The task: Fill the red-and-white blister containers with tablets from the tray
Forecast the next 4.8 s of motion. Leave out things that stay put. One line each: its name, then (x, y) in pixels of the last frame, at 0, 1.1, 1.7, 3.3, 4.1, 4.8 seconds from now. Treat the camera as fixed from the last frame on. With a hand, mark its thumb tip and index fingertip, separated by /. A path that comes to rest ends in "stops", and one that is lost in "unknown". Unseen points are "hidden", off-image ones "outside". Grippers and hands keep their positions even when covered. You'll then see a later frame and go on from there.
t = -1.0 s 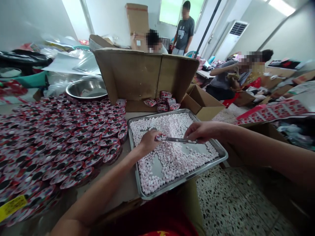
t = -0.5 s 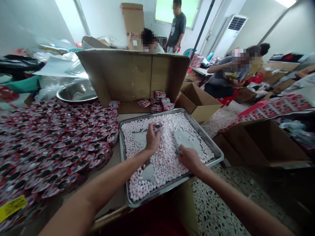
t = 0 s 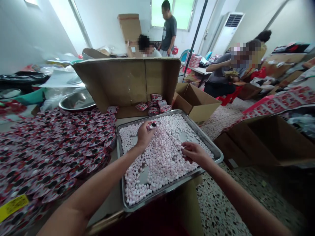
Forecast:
flat metal scraper: (179, 142) (177, 133) (166, 128) hidden hidden (159, 140)
red-and-white blister container: (153, 125) (145, 137) (103, 175) hidden hidden hidden
red-and-white blister container: hidden hidden hidden (132, 121) (155, 128) (146, 132)
left hand: (155, 128)/(153, 122) (141, 140)/(146, 134) (106, 175)/(101, 166) (133, 122)/(129, 120) (158, 131)/(152, 131) (148, 136)/(144, 130)
right hand: (180, 151)/(180, 148) (179, 139)/(182, 139) (169, 135)/(171, 134) (173, 135)/(172, 136) (170, 151)/(169, 150) (167, 146)/(167, 144)

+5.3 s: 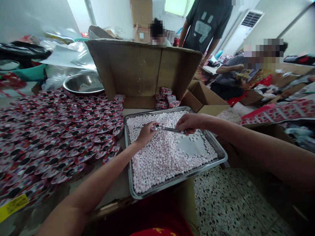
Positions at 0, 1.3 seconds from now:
flat metal scraper: (170, 130) (177, 135)
right hand: (178, 132)/(180, 132) (186, 141)/(183, 139)

